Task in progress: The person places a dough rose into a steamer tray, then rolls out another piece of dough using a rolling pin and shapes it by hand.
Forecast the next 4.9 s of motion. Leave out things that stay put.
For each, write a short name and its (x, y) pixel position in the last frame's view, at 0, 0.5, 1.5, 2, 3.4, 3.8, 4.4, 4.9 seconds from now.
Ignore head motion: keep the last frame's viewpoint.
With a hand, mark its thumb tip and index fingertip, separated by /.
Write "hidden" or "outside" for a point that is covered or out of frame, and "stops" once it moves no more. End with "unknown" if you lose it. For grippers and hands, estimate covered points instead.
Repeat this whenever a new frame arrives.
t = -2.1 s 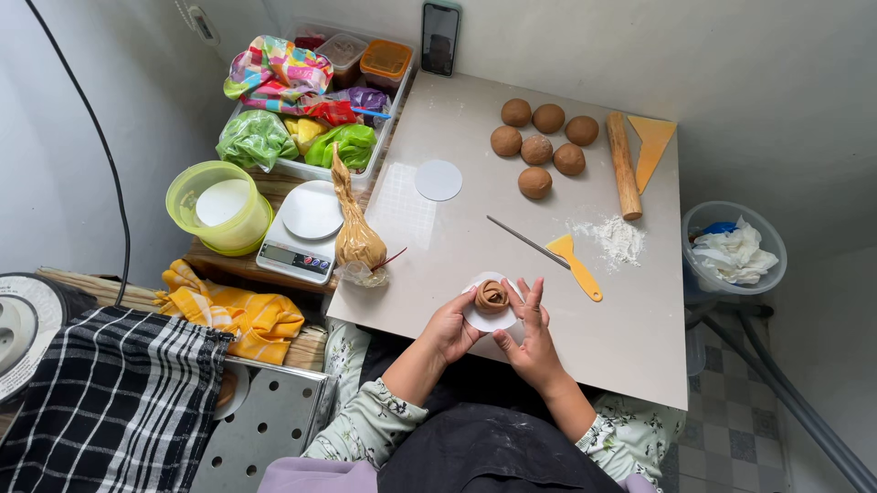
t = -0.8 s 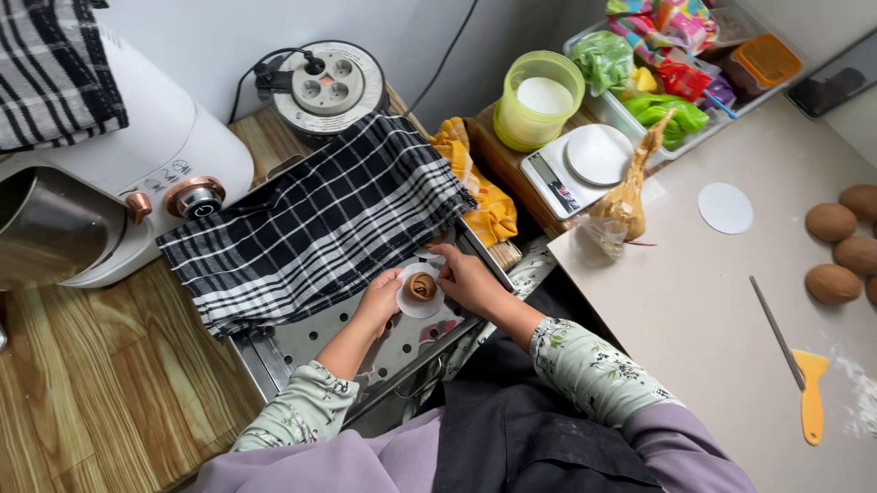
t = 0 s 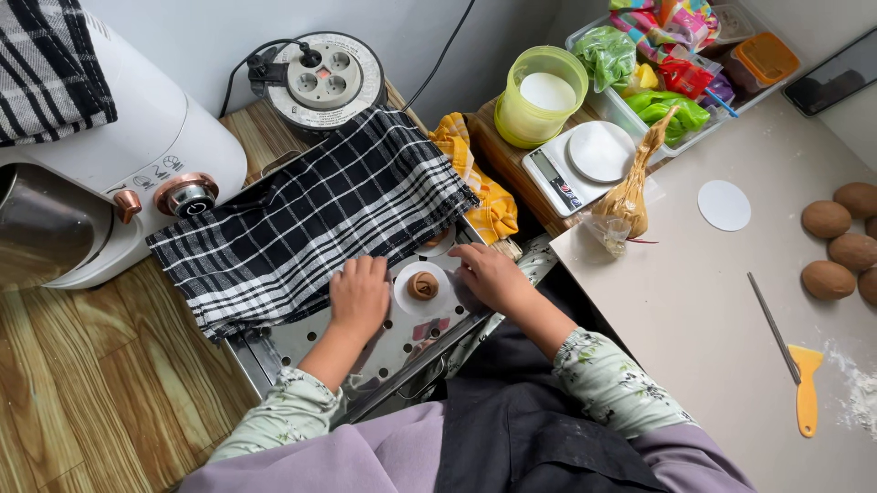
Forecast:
dough rose on white paper liner: (423, 285) (423, 285) (422, 285) (440, 286) (453, 290) stops
black and white checked cloth: (315, 226) (316, 222) (311, 216) (315, 215) (314, 221) (317, 198) (317, 183) (308, 241)
left hand: (382, 285)/(382, 266) (376, 270)/(369, 266) (410, 317)/(414, 264) (446, 304)/(439, 253) (334, 274)/(314, 244) (268, 256)/(269, 232) (167, 243)/(186, 231) (281, 338)/(294, 325)
right hand: (462, 269)/(454, 255) (463, 277)/(457, 269) (466, 223)/(460, 195) (475, 243)/(471, 208) (478, 207)/(463, 196) (482, 199)/(467, 185) (477, 189)/(461, 179) (511, 236)/(506, 236)

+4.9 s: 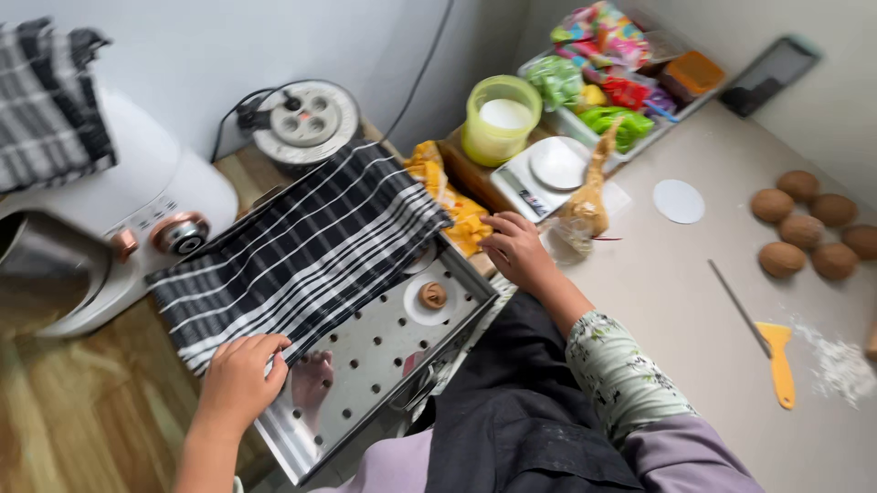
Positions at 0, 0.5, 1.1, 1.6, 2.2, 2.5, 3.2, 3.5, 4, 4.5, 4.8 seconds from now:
black and white checked cloth: (295, 260) (483, 177) stops
thin metal blade: (740, 308) (740, 308) (740, 308) (740, 308) (740, 308) (740, 308) (731, 309) (748, 327) (748, 333) (748, 338) (747, 342)
small yellow handled scraper: (778, 363) (778, 363) (778, 363) (778, 363) (778, 363) (778, 363) (812, 347) (812, 333) (855, 331) outside outside
brown dough piece: (781, 259) (781, 259) (781, 259) (781, 259) (781, 259) (781, 259) (781, 259) (781, 259) (811, 252) (802, 253) (831, 278)
left hand: (274, 359)/(287, 347) (423, 307)/(424, 292) (305, 368)/(293, 355) (427, 313)/(423, 295) (612, 271)/(619, 248) (623, 268)/(630, 255) (646, 282)/(652, 271) (645, 283)/(651, 270) stops
right hand: (483, 244)/(479, 245) (674, 305)/(667, 315) (598, 284)/(596, 281) (652, 312)/(649, 309) (736, 350)/(733, 346) (765, 361)/(760, 356) (733, 331)/(732, 329) (750, 355)/(746, 348) (766, 264)/(838, 249) (766, 256)/(835, 248) (829, 272)/(847, 286)

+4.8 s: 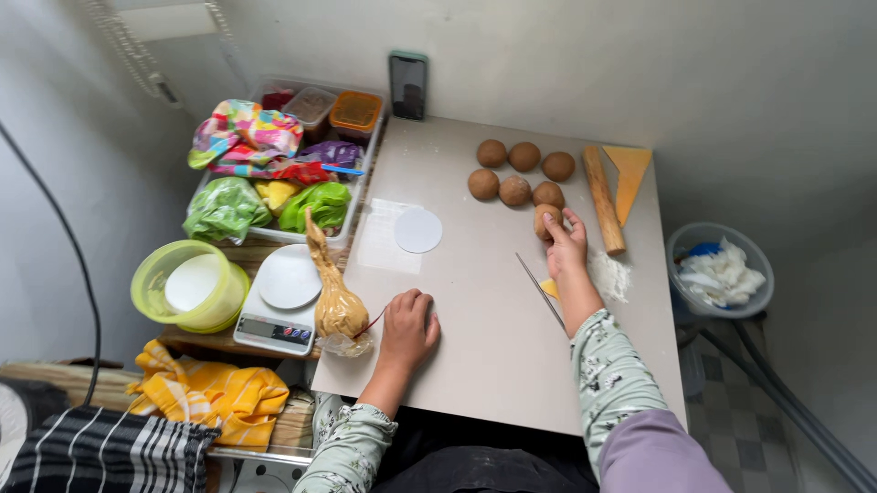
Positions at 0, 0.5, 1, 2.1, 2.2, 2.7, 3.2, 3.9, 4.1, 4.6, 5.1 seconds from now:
thin metal blade: (543, 293) (543, 293) (543, 293) (543, 293) (543, 293) (543, 293) (543, 293) (543, 293) (543, 293) (518, 263) (528, 254)
small yellow handled scraper: (550, 286) (550, 286) (550, 286) (550, 286) (550, 286) (550, 286) (550, 286) (550, 286) (550, 286) (538, 261) (551, 258)
brown dough piece: (547, 222) (583, 263) (586, 257) (568, 263) (567, 265) (495, 329) (496, 331) (498, 330) (507, 324) (500, 328) (500, 328)
right hand: (546, 213)/(566, 210) (570, 270)/(582, 247) (580, 254)/(593, 240) (551, 272)/(580, 236) (553, 274)/(568, 251) (484, 342)/(489, 309) (491, 359)/(510, 309) (470, 376)/(471, 333) (511, 350)/(521, 310) (542, 283)/(534, 265) (592, 237)/(615, 209)

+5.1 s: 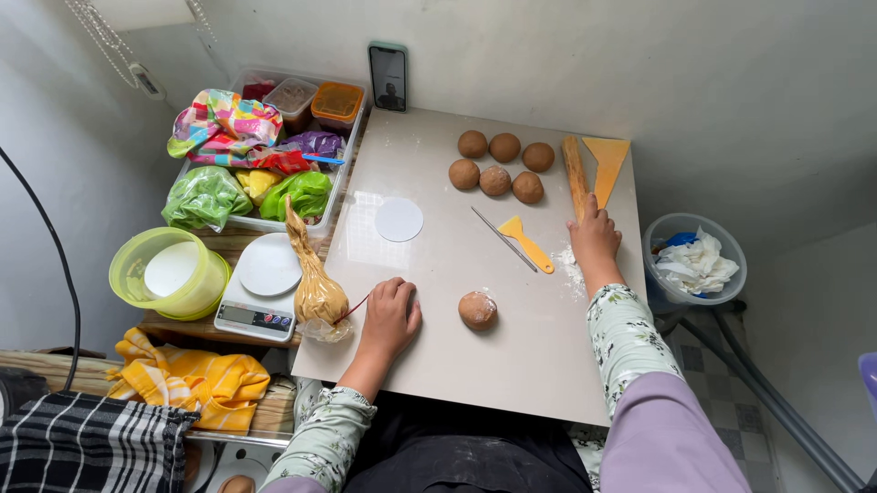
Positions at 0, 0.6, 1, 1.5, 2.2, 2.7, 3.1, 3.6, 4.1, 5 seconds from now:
wooden rolling pin: (578, 186) (486, 297) (485, 305) (485, 332) (482, 296) (495, 332) (544, 307) (549, 310) (528, 305) (491, 289)
left hand: (415, 306)/(413, 290) (455, 304)/(450, 272) (460, 310)/(450, 277) (456, 369)/(450, 322) (464, 295)/(452, 256) (461, 324)/(454, 320) (485, 291)/(479, 277) (491, 315)/(486, 305) (457, 306)/(441, 271) (470, 272)/(456, 243)
right hand: (569, 223)/(592, 196) (525, 312)/(520, 284) (509, 332)/(511, 288) (502, 392)/(517, 332) (493, 309)/(510, 266) (503, 340)/(510, 314) (555, 333)/(577, 321) (556, 332)/(579, 320) (542, 331)/(560, 314) (502, 273)/(514, 246)

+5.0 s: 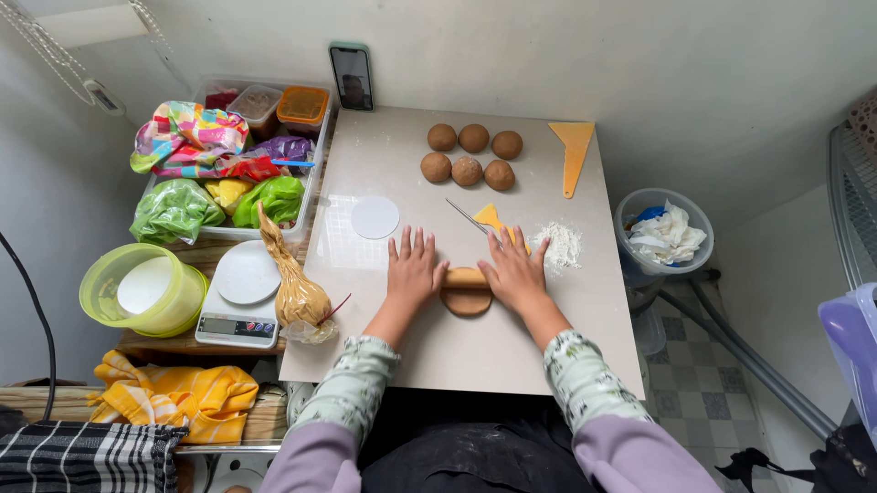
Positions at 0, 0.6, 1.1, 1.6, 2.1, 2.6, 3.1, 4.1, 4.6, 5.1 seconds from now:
brown dough piece: (466, 293) (466, 293) (466, 293) (466, 293) (472, 300) (483, 299) stops
wooden rolling pin: (469, 278) (477, 307) (468, 276) (484, 313) (559, 281) (555, 280) (494, 313) (485, 317) (485, 286) (507, 255)
left hand: (448, 264)/(432, 237) (453, 331)/(438, 289) (453, 263)/(434, 230) (432, 275)/(438, 273) (472, 287)/(473, 272) (465, 288)/(451, 255) (458, 310)/(444, 275) (452, 335)/(447, 299) (433, 249)/(428, 229) (484, 295)/(478, 275)
right hand: (478, 262)/(489, 235) (478, 336)/(493, 288) (472, 268)/(488, 233) (513, 319)/(505, 301) (564, 305)/(580, 291) (561, 305)/(578, 290) (500, 326)/(505, 302) (496, 344)/(502, 308) (492, 302)/(501, 275) (513, 282)/(531, 260)

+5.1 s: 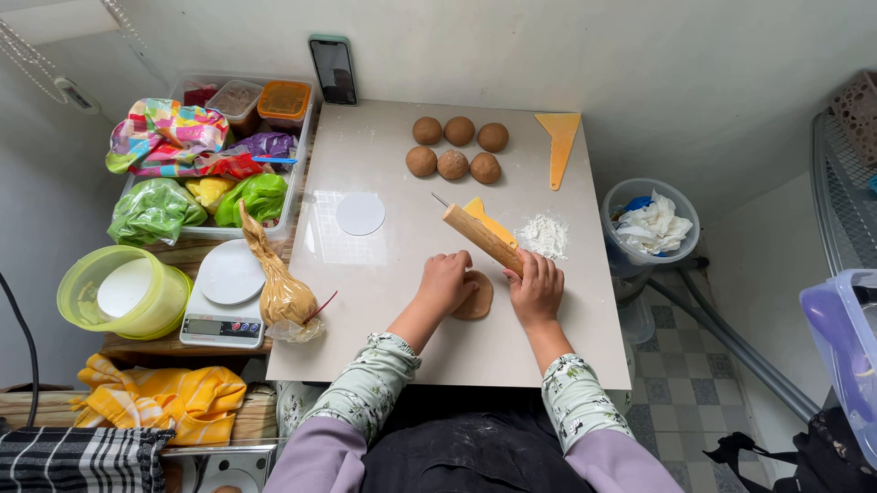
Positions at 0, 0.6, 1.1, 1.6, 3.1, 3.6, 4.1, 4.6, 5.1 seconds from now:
brown dough piece: (471, 294) (456, 295) (451, 293) (451, 293) (460, 290) (458, 287) (460, 289) (460, 289) (453, 290)
wooden rolling pin: (495, 246) (495, 247) (465, 287) (457, 282) (481, 241) stops
left hand: (473, 287)/(466, 267) (446, 296)/(426, 259) (421, 314)/(422, 287) (426, 266)/(420, 233) (458, 276)/(454, 270) (410, 291)/(423, 255) (437, 315)/(433, 277) stops
right hand: (501, 273)/(519, 250) (502, 273)/(520, 252) (476, 311)/(489, 281) (461, 266)/(467, 237) (485, 272)/(490, 244) (466, 321)/(466, 300) (526, 246)/(538, 229) (520, 245)/(513, 219) (432, 330)/(444, 275)

